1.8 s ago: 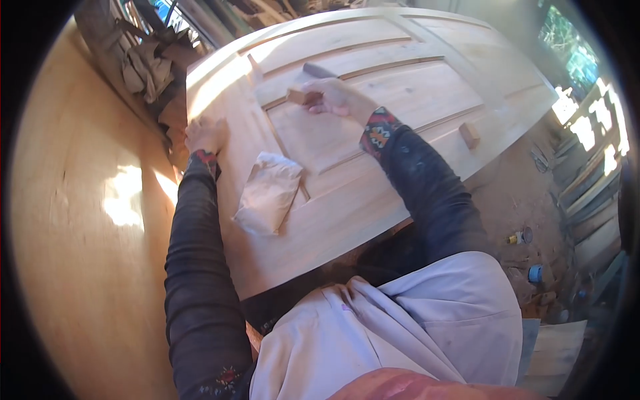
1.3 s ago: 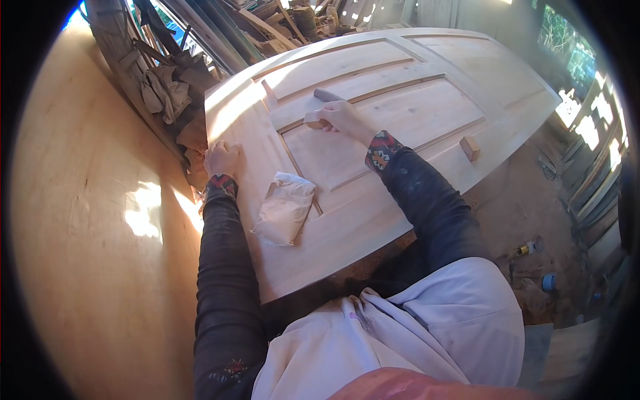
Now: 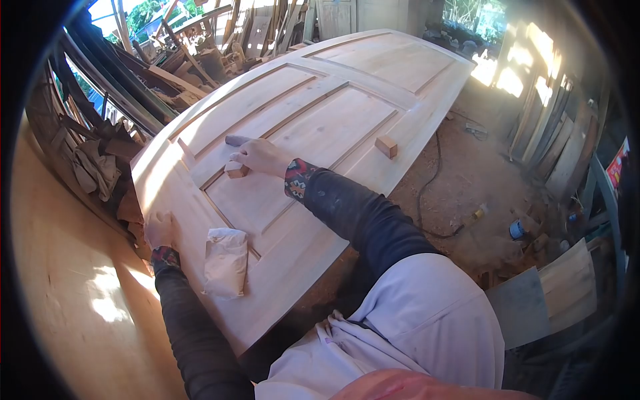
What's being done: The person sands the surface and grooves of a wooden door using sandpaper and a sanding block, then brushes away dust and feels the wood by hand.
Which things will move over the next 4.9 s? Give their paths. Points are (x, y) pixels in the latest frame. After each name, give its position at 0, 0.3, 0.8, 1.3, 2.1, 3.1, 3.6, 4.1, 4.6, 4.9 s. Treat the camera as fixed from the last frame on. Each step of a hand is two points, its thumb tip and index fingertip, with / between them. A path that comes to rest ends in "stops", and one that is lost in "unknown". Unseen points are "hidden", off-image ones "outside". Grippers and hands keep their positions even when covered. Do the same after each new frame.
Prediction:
folded dark sandpaper: (238, 141) (238, 141) (238, 141) (238, 141) (235, 139) (189, 179) (192, 187) (196, 193) (197, 194) (186, 169)
left hand: (169, 213)/(158, 214) (167, 213)/(157, 213) (167, 213)/(156, 213) (169, 215)/(160, 217) (196, 197)/(188, 185) (166, 205)/(149, 208) (166, 205)/(147, 211) stops

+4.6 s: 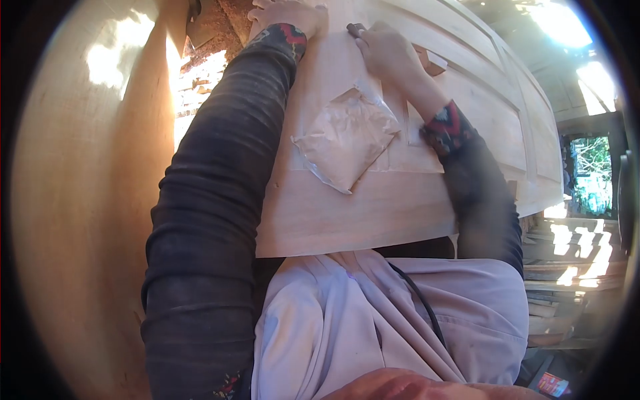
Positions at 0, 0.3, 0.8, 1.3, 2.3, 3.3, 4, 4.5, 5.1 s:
folded dark sandpaper: (355, 30) outside hidden hidden (332, 14) (356, 23) (360, 24) outside outside
left hand: (320, 6)/outside (323, 3)/outside (320, 4)/outside (320, 6)/outside (302, 2)/outside outside (274, 26)/(258, 42) (284, 35)/(261, 53) (288, 41)/(260, 55)
right hand: (352, 33)/(360, 36) (357, 4)/(364, 9) (349, 2)/(348, 1) (357, 11)/(350, 7) (338, 22)/(341, 22) (361, 33)/(363, 29) (366, 29)/(363, 26) outside outside

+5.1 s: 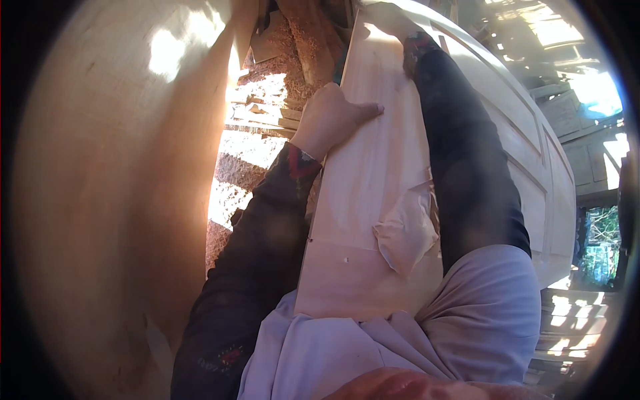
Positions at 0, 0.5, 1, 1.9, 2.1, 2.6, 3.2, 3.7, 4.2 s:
folded dark sandpaper: (356, 19) (357, 14) (358, 19) (354, 19) (345, 57) (352, 53) (358, 20) (348, 62) (390, 73)
left hand: (377, 108)/(341, 108) (376, 112)/(349, 111) (380, 112)/(347, 114) (381, 116)/(346, 115) (376, 117)/(351, 113) (379, 117)/(347, 115) (383, 120)/(350, 118) (379, 119)/(347, 115) (280, 89)/(291, 89)
right hand: (360, 13)/(357, 12) (368, 23)/(357, 15) (366, 27)/(363, 20) (353, 23)/(347, 24) (360, 66)/(350, 56) (369, 66)/(354, 54) (371, 33)/(364, 25) (375, 69)/(350, 60) (403, 94)/(376, 78)

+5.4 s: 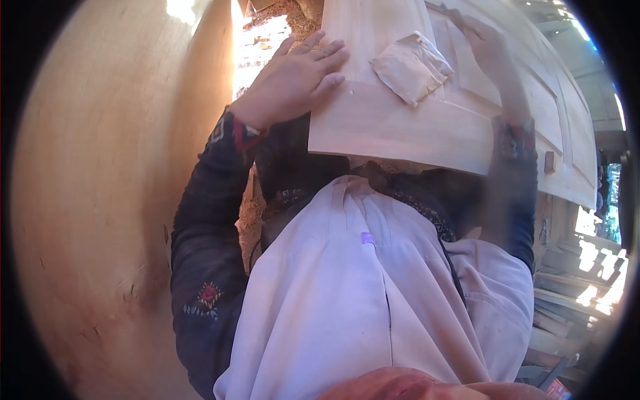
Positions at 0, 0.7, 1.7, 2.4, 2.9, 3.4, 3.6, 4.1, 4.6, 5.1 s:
folded dark sandpaper: (454, 17) (478, 105) (393, 126) (327, 94) (335, 84) (334, 61) (339, 27) (337, 46) (340, 47) (347, 65)
left hand: (339, 75)/(341, 51) (341, 79)/(336, 45) (385, 160)/(394, 119) (331, 113)/(332, 88) (345, 106)/(338, 83) (343, 88)/(334, 78) (340, 57)/(333, 50) (344, 76)/(339, 63) (345, 76)/(339, 68) (353, 93)/(353, 73)
right hand: (468, 28)/(464, 19) (488, 121)/(487, 105) (422, 111)/(415, 106) (447, 108)/(462, 98) (450, 111)/(463, 101) (450, 114)/(459, 107) (453, 112)/(460, 105) (455, 113)/(462, 107) stops

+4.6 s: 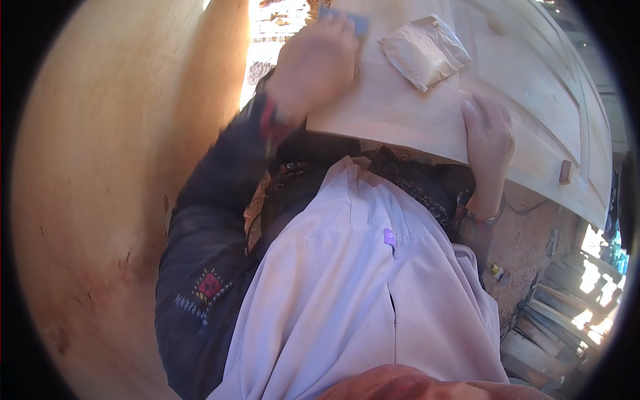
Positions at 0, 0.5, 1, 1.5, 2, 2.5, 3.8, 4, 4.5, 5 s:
folded dark sandpaper: (345, 22) (350, 40) (260, 60) (430, 120) (441, 131) (463, 106) (480, 97) stops
left hand: (349, 52)/(344, 43) (355, 70)/(358, 49) (271, 86)/(273, 65) (408, 141)/(441, 132) (418, 145)/(419, 125) (391, 83)/(404, 47) (364, 32)/(356, 6) (366, 26)/(354, 1) (422, 37)/(389, 22) (430, 33)/(412, 35)
right hand: (469, 102)/(479, 96) (471, 104)/(479, 97) (473, 105)/(480, 98) (464, 127)/(475, 106) (446, 145)/(456, 115) (470, 120)/(481, 113) (485, 110)/(491, 103) stops

